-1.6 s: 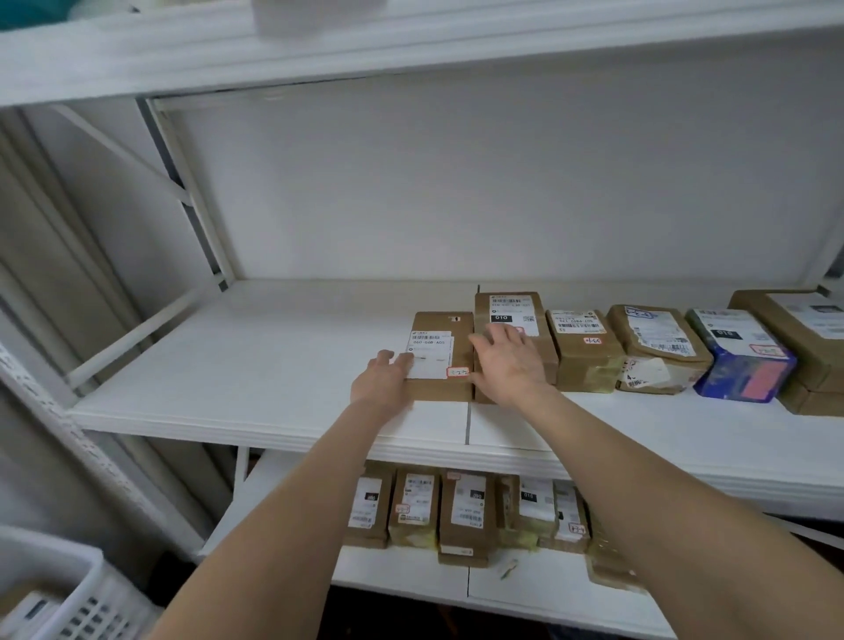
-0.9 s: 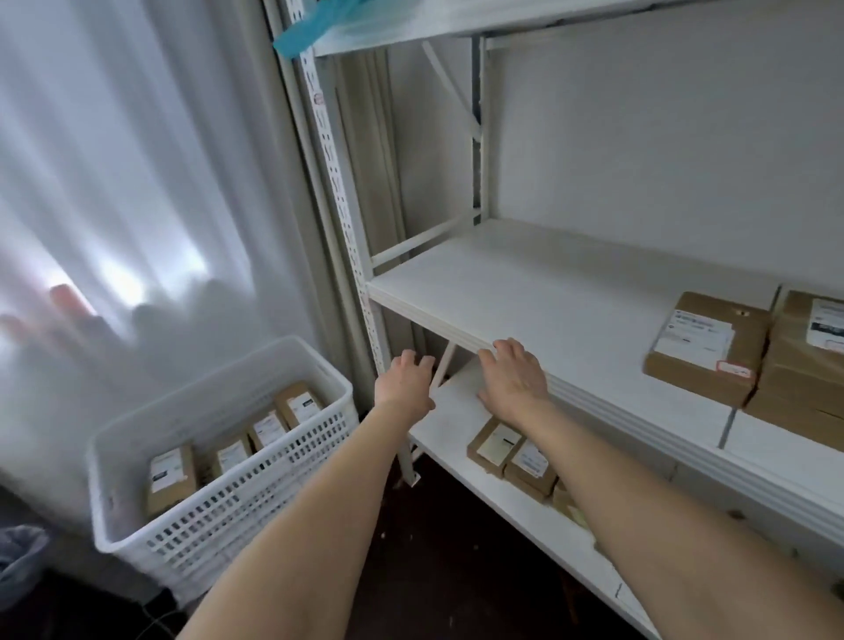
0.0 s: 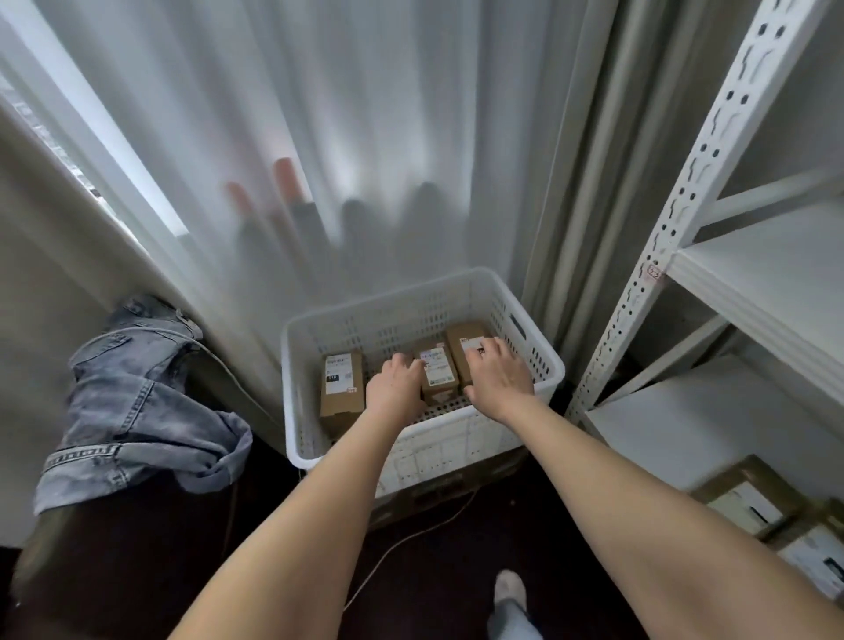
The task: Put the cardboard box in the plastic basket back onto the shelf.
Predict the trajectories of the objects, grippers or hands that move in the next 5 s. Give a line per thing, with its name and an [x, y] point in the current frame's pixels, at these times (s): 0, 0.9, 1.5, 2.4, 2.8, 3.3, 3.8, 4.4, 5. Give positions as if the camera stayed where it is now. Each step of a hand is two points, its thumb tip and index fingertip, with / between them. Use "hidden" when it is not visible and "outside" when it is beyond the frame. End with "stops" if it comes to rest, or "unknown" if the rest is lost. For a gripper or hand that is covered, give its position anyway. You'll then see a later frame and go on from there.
flat cardboard box with black 010 label: [342, 387] [342, 387] [342, 387] [342, 387] [342, 387] [342, 382] [351, 390] [362, 342] [380, 277]
long cardboard box with upside-down 010 label: [468, 346] [468, 346] [473, 347] [398, 371] [399, 367] [382, 373] [393, 376] [412, 326] [437, 271]
left hand: [420, 401]/[419, 362] [430, 359]/[428, 350] [460, 357]/[454, 355] [388, 381]/[375, 380] [387, 377]/[376, 376] [336, 383]/[320, 378] [347, 395]/[326, 396] [350, 350]/[341, 357] [354, 295]/[355, 295]
right hand: [466, 384]/[470, 347] [448, 365]/[453, 351] [474, 364]/[494, 359] [443, 377]/[460, 371] [423, 368]/[439, 364] [391, 376]/[402, 378] [405, 377]/[409, 379] [427, 334]/[426, 338] [450, 294]/[455, 291]

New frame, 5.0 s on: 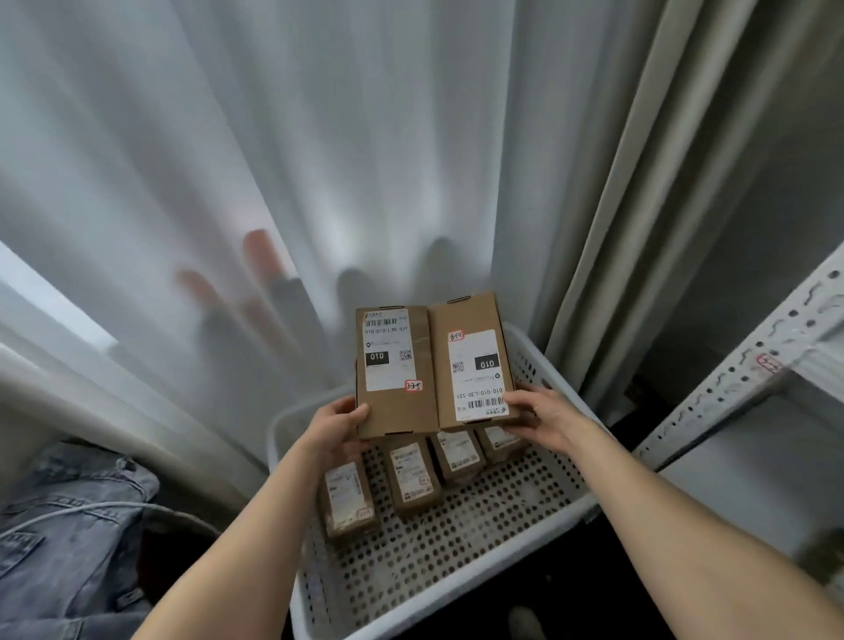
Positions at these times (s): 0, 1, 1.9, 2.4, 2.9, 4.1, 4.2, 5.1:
flat cardboard box with black 010 label: [396, 371] outside hidden hidden outside hidden hidden hidden
long cardboard box with upside-down 010 label: [471, 360] outside hidden hidden hidden hidden hidden hidden
left hand: [370, 411]/[369, 403] outside/[804, 520] unknown
right hand: [500, 401]/[501, 390] outside unknown

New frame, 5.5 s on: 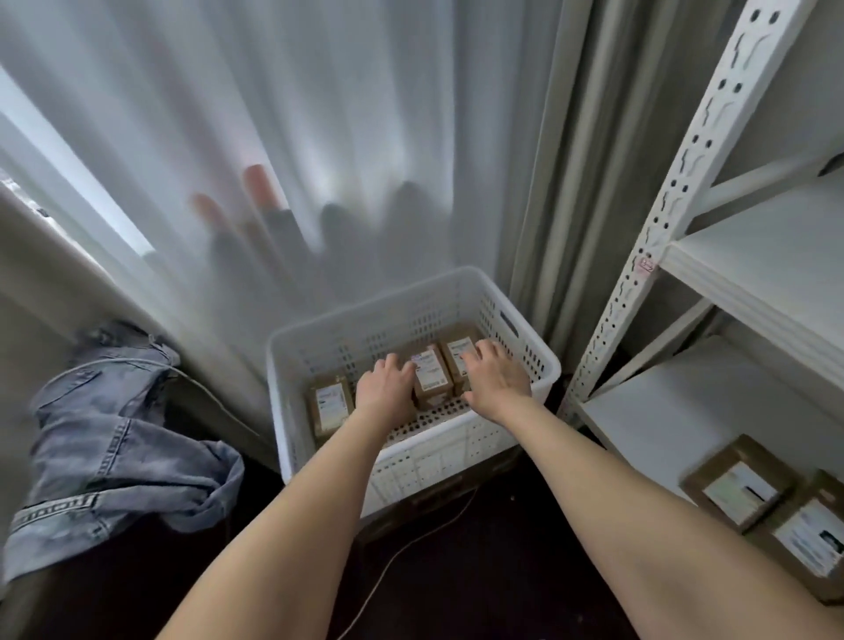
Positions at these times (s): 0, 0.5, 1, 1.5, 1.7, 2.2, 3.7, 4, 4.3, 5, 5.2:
small cardboard box with yellow taped end: [388, 388] [388, 388] [388, 386] [388, 398] [384, 395] [376, 338] [670, 271] outside outside outside outside
small cardboard box with blue-marked label and torn sticker: [430, 372] [430, 372] [426, 365] [426, 378] [422, 373] [426, 323] [823, 324] outside outside outside outside
left hand: [408, 401]/[409, 365] [404, 378]/[397, 353] [408, 389]/[384, 386] [389, 396]/[378, 407] [382, 389]/[367, 403] [360, 345]/[356, 344] [607, 290]/[603, 278] [826, 274]/[805, 257] outside outside outside
right hand: [466, 388]/[466, 350] [436, 364]/[433, 337] [431, 381]/[446, 363] [428, 381]/[448, 387] [424, 372]/[444, 379] [424, 329]/[440, 335] [820, 389]/[843, 389] outside outside outside outside

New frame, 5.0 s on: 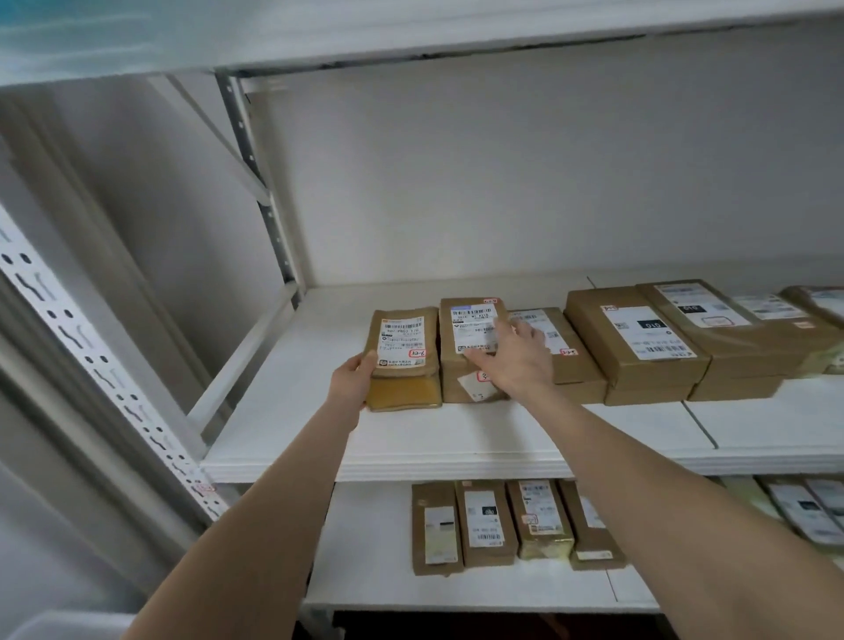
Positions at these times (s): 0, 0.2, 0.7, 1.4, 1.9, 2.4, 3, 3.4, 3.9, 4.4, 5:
left hand: [372, 351]/[372, 355] [381, 353]/[376, 348] [353, 379]/[324, 349] [160, 634]/[117, 593] outside outside outside outside outside outside outside
right hand: [468, 350]/[495, 323] [452, 374]/[458, 333] [419, 387]/[427, 346] [197, 589]/[194, 528] outside outside outside outside outside outside outside

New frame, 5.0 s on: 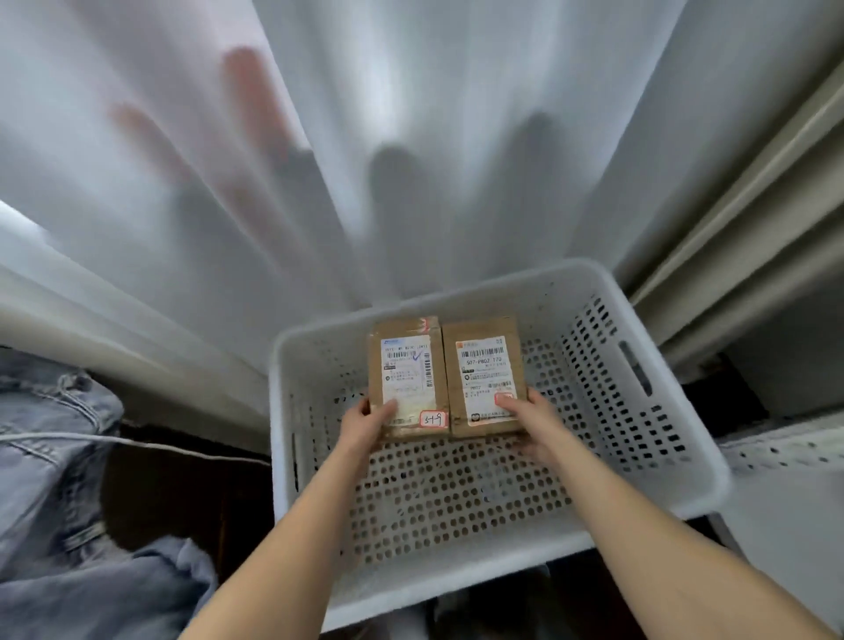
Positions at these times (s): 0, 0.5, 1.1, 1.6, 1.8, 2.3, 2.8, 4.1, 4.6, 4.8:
small cardboard box with yellow end and white sticker: [484, 376] [600, 347] outside hidden hidden hidden hidden hidden hidden hidden
taped cardboard box with pen-marked label: [407, 377] [497, 349] outside hidden hidden hidden hidden hidden hidden hidden
left hand: [397, 407]/[386, 402] [467, 411]/[448, 373] outside unknown
right hand: [491, 401]/[500, 390] [636, 434]/[650, 406] outside unknown

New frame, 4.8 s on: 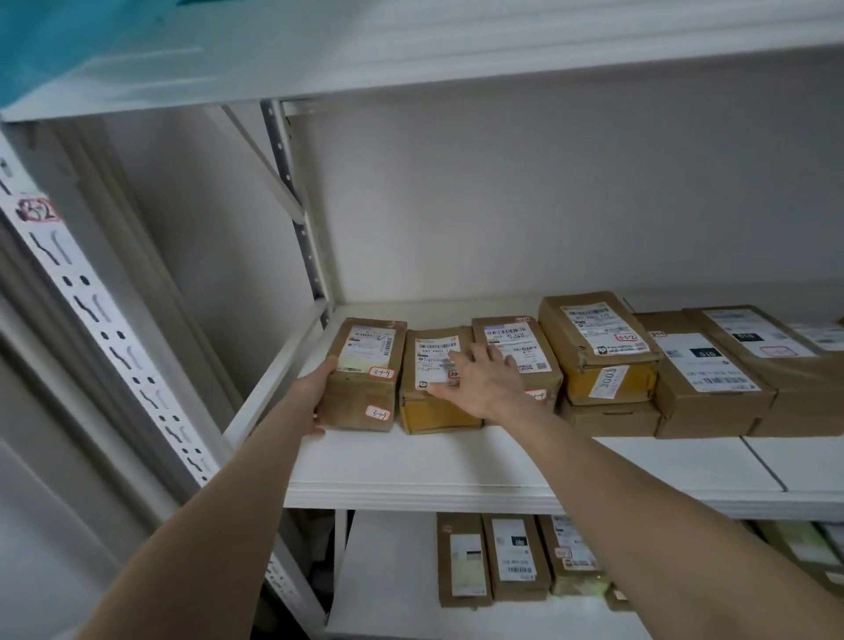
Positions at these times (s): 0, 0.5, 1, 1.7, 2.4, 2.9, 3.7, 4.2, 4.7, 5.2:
left hand: [334, 358]/[331, 384] [380, 374]/[356, 356] [373, 369]/[352, 351] [520, 430]/[508, 385] outside outside outside outside outside outside
right hand: [428, 386]/[452, 351] [430, 398]/[430, 367] [434, 403]/[436, 370] [557, 459]/[564, 406] outside outside outside outside outside outside

